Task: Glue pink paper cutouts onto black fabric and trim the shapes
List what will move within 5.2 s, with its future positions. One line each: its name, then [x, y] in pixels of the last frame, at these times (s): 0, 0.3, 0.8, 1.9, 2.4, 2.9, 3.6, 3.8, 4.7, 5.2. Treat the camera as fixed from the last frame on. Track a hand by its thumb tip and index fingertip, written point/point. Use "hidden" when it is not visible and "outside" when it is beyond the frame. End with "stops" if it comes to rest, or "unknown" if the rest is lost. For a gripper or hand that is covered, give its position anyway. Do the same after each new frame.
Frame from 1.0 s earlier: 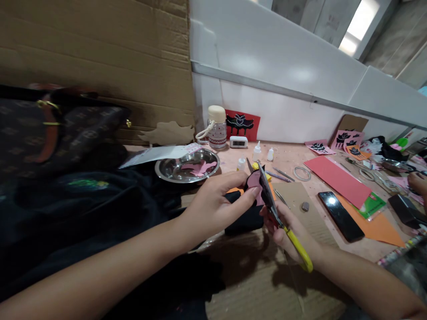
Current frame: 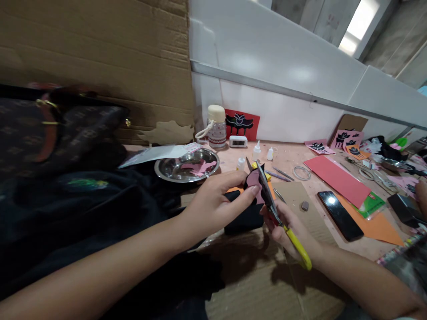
pink paper cutout on black fabric: [256, 184] [256, 184] [255, 184] [255, 189] [254, 189] [254, 189] [253, 191] [253, 192] [257, 196] [257, 196]
left hand: [256, 187]/[255, 200] [257, 187]/[253, 200] [255, 185]/[249, 200] [253, 187]/[252, 203] [254, 186]/[247, 203] [254, 185]/[244, 202] [252, 182]/[240, 199] [251, 183]/[240, 201] [254, 185]/[244, 202] [255, 185]/[241, 204]

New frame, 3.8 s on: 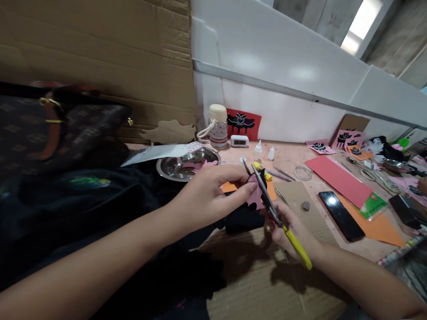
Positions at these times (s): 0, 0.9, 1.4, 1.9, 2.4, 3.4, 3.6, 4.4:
pink paper cutout on black fabric: [256, 192] [259, 196] [259, 195] [259, 196] [260, 197] [263, 198] [262, 196] [265, 200]
left hand: [254, 182]/[242, 200] [256, 185]/[247, 202] [257, 185]/[244, 204] [256, 185]/[244, 204] [256, 185]/[248, 203] [259, 187]/[250, 204] [256, 182]/[251, 196] [258, 187]/[256, 202]

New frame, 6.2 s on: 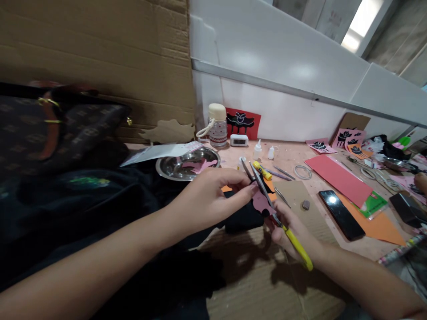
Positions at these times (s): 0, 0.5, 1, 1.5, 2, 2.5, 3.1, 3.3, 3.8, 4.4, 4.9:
scissors with yellow and red handles: [276, 213] [278, 213] [278, 212] [277, 211] [277, 212] [277, 213] [278, 212] [277, 212] [278, 211] [279, 200] [289, 180]
pink paper cutout on black fabric: [262, 201] [266, 204] [267, 202] [267, 201] [267, 203] [265, 202] [268, 205] [268, 204] [268, 205] [268, 198] [263, 192]
left hand: [257, 186]/[251, 203] [256, 187]/[257, 202] [258, 186]/[259, 203] [260, 185]/[260, 203] [259, 185]/[254, 203] [255, 184]/[257, 198] [258, 185]/[260, 200] [259, 186]/[261, 201] [259, 186]/[262, 201] [258, 182]/[258, 196] [263, 180]/[259, 189]
right hand: [265, 237]/[260, 217] [269, 240]/[263, 218] [270, 233]/[263, 218] [270, 232]/[263, 216] [267, 233]/[263, 217] [268, 233]/[261, 216] [273, 234]/[266, 218] [273, 234]/[266, 218] [271, 233]/[264, 217] [272, 211]/[265, 205] [278, 189]/[275, 180]

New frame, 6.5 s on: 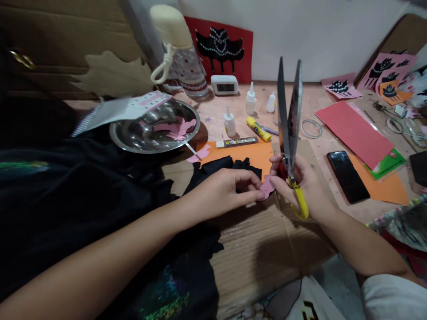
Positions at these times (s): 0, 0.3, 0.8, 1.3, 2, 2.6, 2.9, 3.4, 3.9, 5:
scissors with yellow and red handles: [290, 160] [281, 164] [291, 159] [277, 186] [267, 189] [265, 188] stops
pink paper cutout on black fabric: [266, 187] [261, 180] [253, 175] [228, 160] [212, 159] [217, 160] [216, 160] [216, 161] [215, 161] [214, 157]
left hand: [268, 195]/[263, 198] [267, 190]/[260, 188] [268, 188]/[260, 181] [253, 161]/[247, 160] [245, 152]/[241, 153] [246, 155]/[246, 150] [246, 156]/[245, 152] [246, 155]/[245, 149] [246, 155]/[247, 150] [245, 152]/[247, 153]
right hand: [268, 178]/[270, 163] [260, 186]/[267, 167] [263, 181]/[269, 164] [265, 214]/[258, 185] [253, 218]/[251, 185] [244, 217]/[248, 183] [245, 213]/[249, 184] [251, 209]/[249, 184] [251, 208]/[250, 183] [248, 211]/[252, 186]

